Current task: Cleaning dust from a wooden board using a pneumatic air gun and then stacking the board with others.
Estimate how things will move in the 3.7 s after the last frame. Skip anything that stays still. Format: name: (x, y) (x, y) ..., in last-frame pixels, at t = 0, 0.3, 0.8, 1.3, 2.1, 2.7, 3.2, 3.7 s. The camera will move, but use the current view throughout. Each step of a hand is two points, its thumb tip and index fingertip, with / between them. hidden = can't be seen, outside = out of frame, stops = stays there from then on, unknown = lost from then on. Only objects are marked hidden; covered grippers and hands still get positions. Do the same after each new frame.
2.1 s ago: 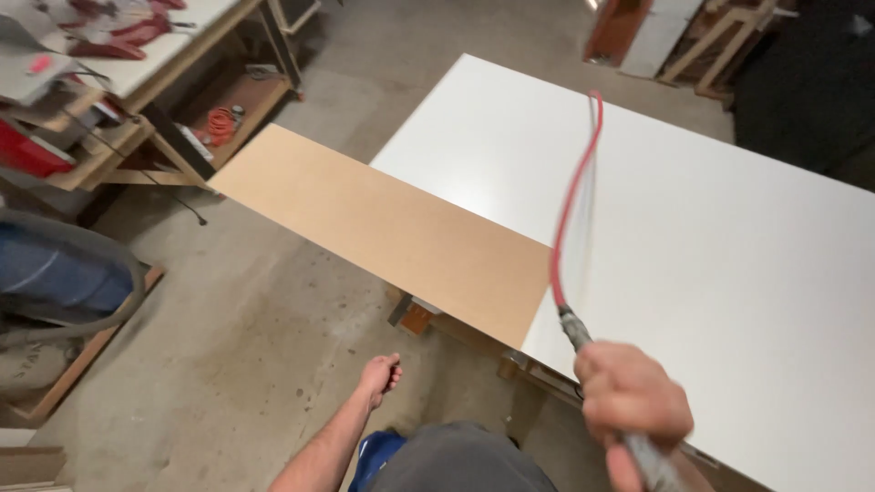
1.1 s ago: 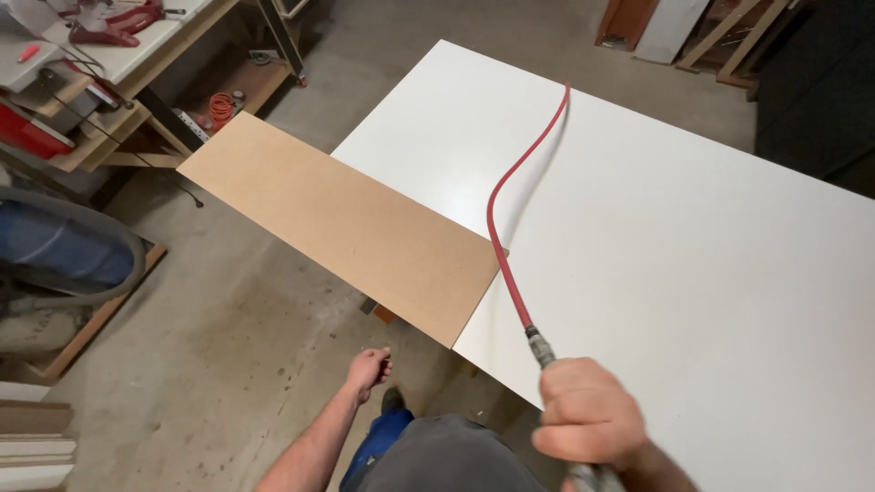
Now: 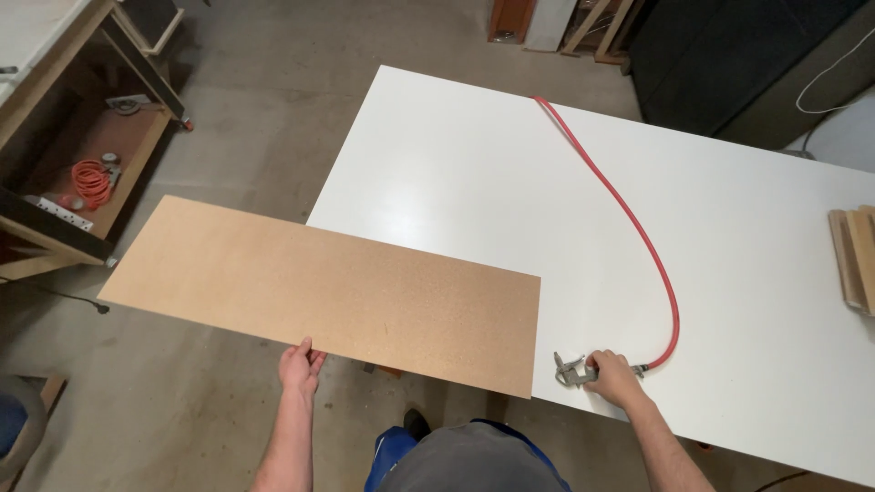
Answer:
metal air gun with red hose: (580, 372) (598, 383) (598, 383) (598, 383) (598, 383) hidden hidden hidden
long tan MDF board: (332, 294) (326, 319) (310, 341) (433, 287) outside outside outside outside
left hand: (307, 338)/(304, 348) (284, 342)/(292, 339) (261, 374)/(281, 361) (424, 373)/(419, 359) outside outside outside outside
right hand: (586, 386)/(588, 371) (524, 392)/(546, 408) (544, 436)/(539, 418) outside outside outside outside outside

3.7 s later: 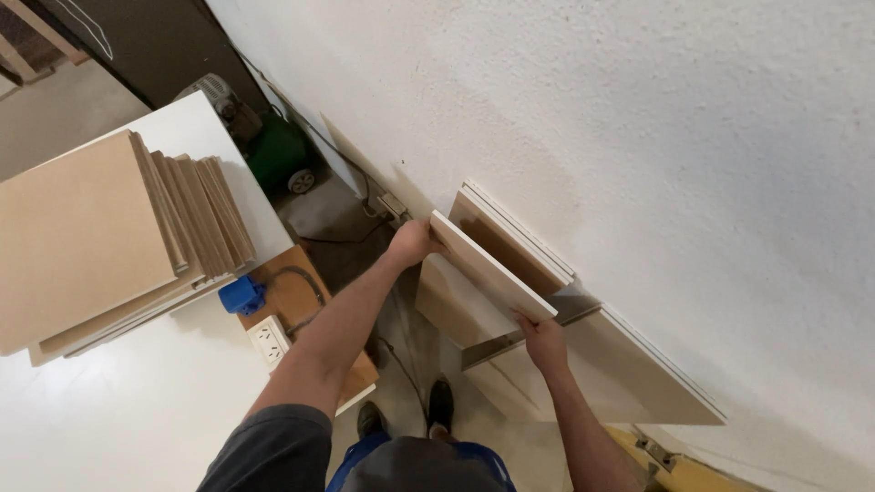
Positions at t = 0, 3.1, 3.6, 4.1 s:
left hand: (448, 255)/(437, 236) outside outside unknown
right hand: (516, 313)/(522, 323) outside unknown

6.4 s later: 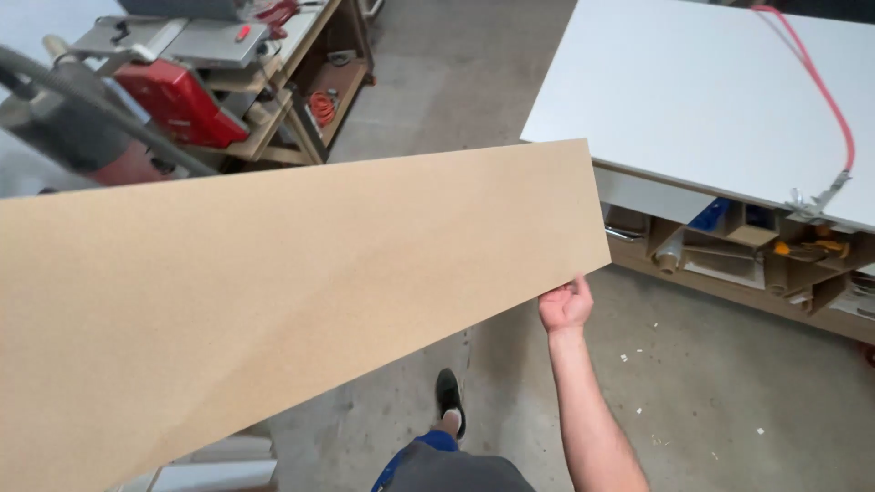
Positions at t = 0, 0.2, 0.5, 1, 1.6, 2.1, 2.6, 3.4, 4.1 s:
metal air gun with red hose: (813, 206) (813, 206) (813, 206) (813, 206) (813, 206) (813, 206) (829, 188) (809, 177) (808, 182)
long tan MDF board: (301, 294) (353, 269) (463, 233) (539, 185) (549, 170) (534, 173) (555, 153) (559, 138) (559, 138)
right hand: (589, 273)/(565, 265) (588, 252)/(587, 246) (651, 250)/(653, 245) (682, 235)/(679, 234) (668, 239)/(660, 246) unknown

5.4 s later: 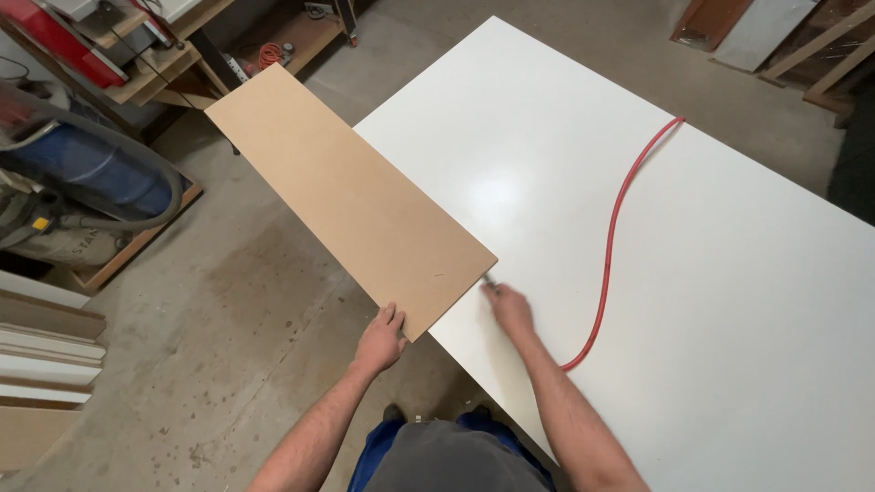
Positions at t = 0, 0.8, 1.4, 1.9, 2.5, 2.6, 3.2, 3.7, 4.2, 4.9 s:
metal air gun with red hose: (494, 287) (485, 267) (470, 242) (407, 265) (427, 203) (379, 254) (415, 192) (326, 216) (386, 160) (348, 147)
left hand: (405, 340)/(401, 313) (385, 313)/(390, 289) (379, 300)/(382, 278) (370, 286)/(372, 265) (346, 269)/(352, 246) (342, 266)/(349, 244) (337, 251)/(341, 232) (326, 232)/(331, 214) (311, 220)/(319, 201) (298, 201)/(307, 185)
right hand: (480, 288)/(490, 299) (479, 282)/(488, 281) (465, 261)/(465, 252) (402, 274)/(415, 275) (416, 205)/(438, 221) (378, 260)/(395, 260) (409, 196)/(426, 208) (324, 228)/(343, 233) (381, 164)/(396, 181) (343, 152)/(359, 169)

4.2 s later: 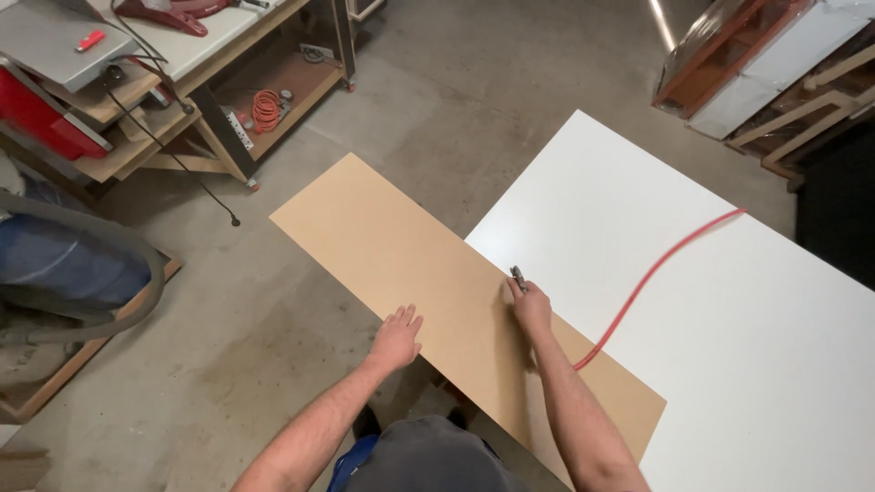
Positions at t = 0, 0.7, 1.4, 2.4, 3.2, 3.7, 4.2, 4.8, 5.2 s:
metal air gun with red hose: (521, 280) (475, 266) (415, 282) (360, 258) (384, 184) (330, 213) (344, 197) (328, 252) (414, 233)
left hand: (420, 345)/(420, 319) (397, 322)/(399, 297) (376, 296)/(376, 271) (337, 263)/(338, 239) (306, 244)/(307, 224) (303, 242)/(302, 223) (297, 235)/(296, 219) (289, 233)/(295, 222) (339, 269)/(329, 245)
right hand: (506, 280)/(515, 293) (457, 266)/(468, 281) (399, 285)/(415, 289) (349, 266)/(365, 266) (369, 189)/(379, 196) (318, 219)/(338, 227) (339, 201)/(353, 205) (317, 260)/(337, 261) (415, 253)/(407, 243)

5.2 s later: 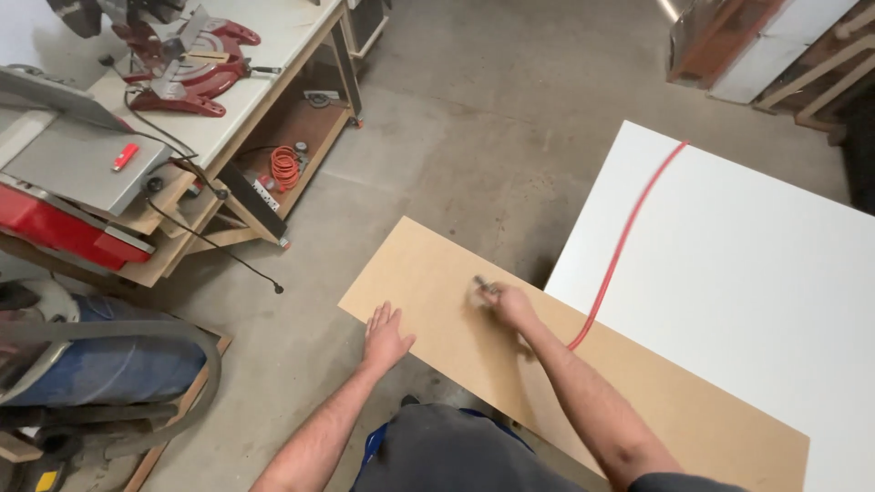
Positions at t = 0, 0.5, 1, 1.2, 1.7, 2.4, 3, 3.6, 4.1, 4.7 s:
metal air gun with red hose: (487, 287) (535, 379) (647, 430) (723, 447) outside (749, 378) (487, 237) (374, 273) (539, 348) outside
left hand: (414, 337)/(398, 312) (491, 380)/(474, 345) (552, 433)/(541, 394) (571, 460)/(559, 420) outside/(629, 464) (612, 471)/(594, 434) (472, 370)/(459, 342) (421, 351)/(405, 330) (469, 370)/(445, 346) outside/(607, 460)
right hand: (491, 309)/(481, 299) (531, 388)/(535, 382) (637, 441)/(645, 438) (708, 453)/(715, 456) outside (741, 386)/(746, 397) (480, 248)/(496, 252) (363, 291)/(381, 280) (535, 357)/(540, 351) outside

